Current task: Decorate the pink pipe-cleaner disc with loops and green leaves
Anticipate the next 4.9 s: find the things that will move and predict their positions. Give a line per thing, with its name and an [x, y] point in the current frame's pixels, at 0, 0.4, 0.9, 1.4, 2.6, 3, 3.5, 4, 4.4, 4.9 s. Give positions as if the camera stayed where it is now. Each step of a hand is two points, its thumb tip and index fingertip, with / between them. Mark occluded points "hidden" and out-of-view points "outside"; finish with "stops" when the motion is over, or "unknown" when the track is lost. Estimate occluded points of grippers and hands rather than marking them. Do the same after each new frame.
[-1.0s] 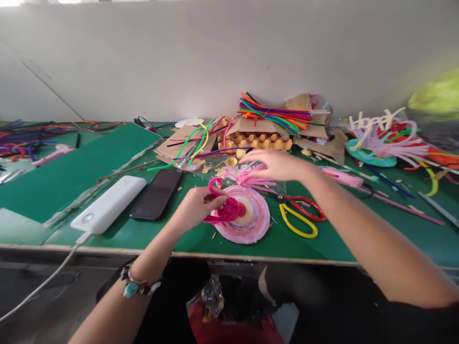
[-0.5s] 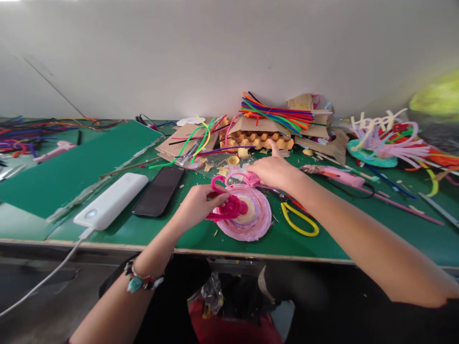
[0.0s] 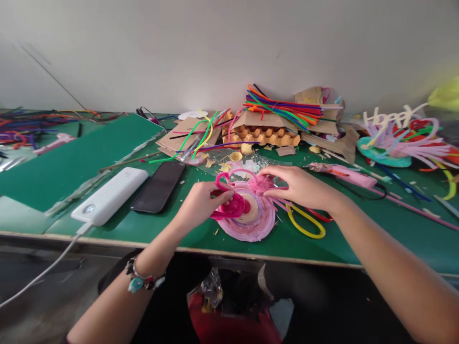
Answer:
light pink pipe-cleaner bundle with a curved stem: [263, 183] [263, 186] [256, 195] stops
left hand: [232, 193]/[233, 196] [232, 193]/[233, 196] [231, 193]/[234, 198] [236, 192]/[236, 196] [240, 192]/[237, 197] [233, 214]/[238, 199] [232, 213]/[237, 206] [229, 212]/[234, 207] [227, 209]/[235, 208] [224, 211]/[233, 208]
right hand: [263, 192]/[256, 177] [261, 193]/[253, 179] [257, 203]/[247, 189] [261, 205]/[250, 190] [260, 209]/[248, 185] [264, 206]/[252, 190] [261, 206]/[254, 198] [259, 209]/[255, 200] stops

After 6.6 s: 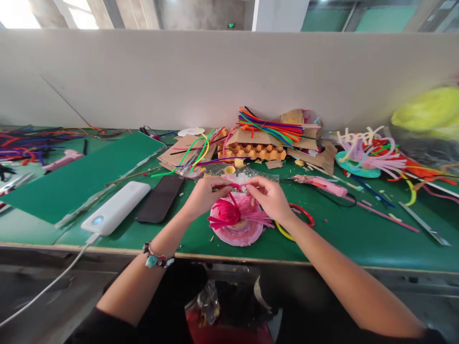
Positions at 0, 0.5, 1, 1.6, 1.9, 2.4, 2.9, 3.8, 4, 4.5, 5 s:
pink hot glue gun: [327, 186] [327, 186] [327, 186] [327, 186] [327, 186] [327, 186] [330, 179] [335, 163] [312, 164] [265, 171] [262, 171]
left hand: [231, 187]/[236, 189] [232, 189]/[238, 192] [232, 196]/[235, 202] [228, 189]/[228, 196] [230, 188]/[230, 193] [227, 186]/[229, 191] [218, 193]/[219, 195] [217, 192]/[218, 195] [218, 191]/[219, 194] stops
right hand: [246, 187]/[245, 189] [248, 186]/[248, 188] [249, 186]/[250, 188] [247, 187]/[248, 188] [246, 187]/[249, 191] [303, 178]/[306, 180] unknown

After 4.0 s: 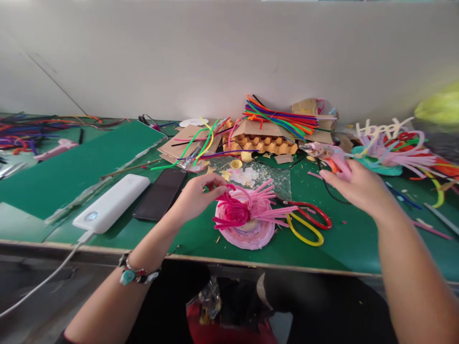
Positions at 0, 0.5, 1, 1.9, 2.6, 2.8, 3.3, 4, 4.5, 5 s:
pink hot glue gun: [335, 160] [282, 165] [278, 166] hidden [296, 174] stops
left hand: [225, 188]/[226, 191] [227, 186]/[227, 190] [228, 186]/[228, 189] [227, 187]/[227, 190] [227, 186]/[227, 189] [227, 186]/[227, 190] [227, 186]/[227, 189] [233, 184]/[232, 188] [235, 185]/[234, 190] [236, 185]/[236, 191]
right hand: [324, 171]/[332, 173] [282, 187]/[288, 170] [282, 185]/[285, 169] unknown

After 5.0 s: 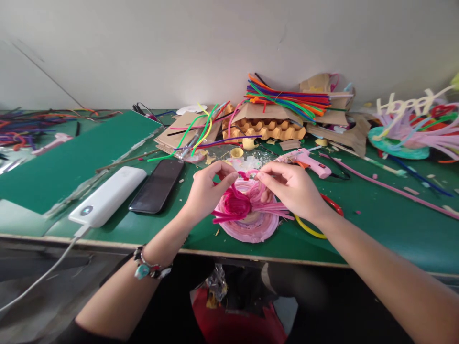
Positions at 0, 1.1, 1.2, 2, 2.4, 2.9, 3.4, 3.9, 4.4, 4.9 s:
left hand: [235, 174]/[235, 180] [238, 171]/[239, 174] [239, 172]/[239, 176] [242, 174]/[242, 177] [244, 173]/[243, 179] [245, 172]/[242, 178] [246, 171]/[244, 178] [246, 171]/[245, 178] [242, 171]/[248, 170] [246, 175]/[248, 176]
right hand: [257, 175]/[260, 186] [256, 175]/[253, 175] [255, 175]/[252, 176] [251, 175]/[249, 176] [252, 174]/[253, 178] [253, 173]/[256, 178] [254, 173]/[257, 178] [253, 173]/[256, 179] [252, 172]/[250, 174] [252, 172]/[251, 174]

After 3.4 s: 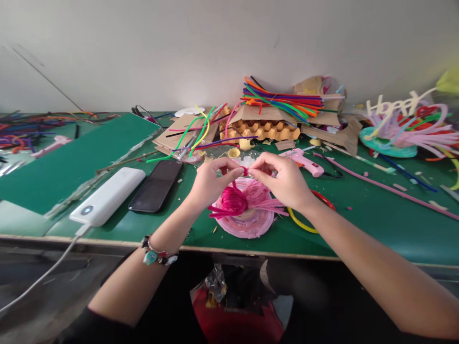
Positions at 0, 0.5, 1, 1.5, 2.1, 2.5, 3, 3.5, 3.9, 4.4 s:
left hand: [242, 170]/[240, 177] [242, 170]/[241, 176] [238, 170]/[243, 168] [242, 173]/[244, 175] [240, 169]/[238, 174] [241, 169]/[239, 174] [241, 170]/[240, 174] [244, 170]/[247, 169] [242, 169]/[243, 173] [241, 170]/[242, 172]

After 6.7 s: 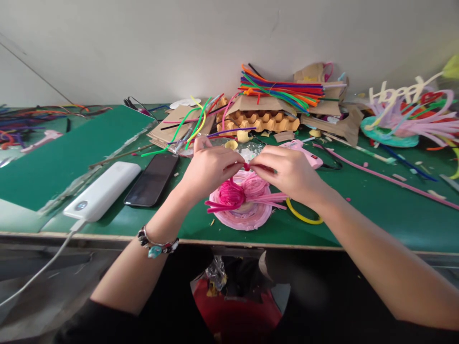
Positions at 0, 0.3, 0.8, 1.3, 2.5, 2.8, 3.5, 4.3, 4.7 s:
left hand: [242, 161]/[242, 167] [242, 162]/[241, 169] [243, 164]/[243, 170] [241, 164]/[242, 169] [242, 164]/[240, 171] [242, 164]/[240, 172] [239, 169]/[239, 176] [238, 171]/[236, 178] [238, 172]/[236, 179]

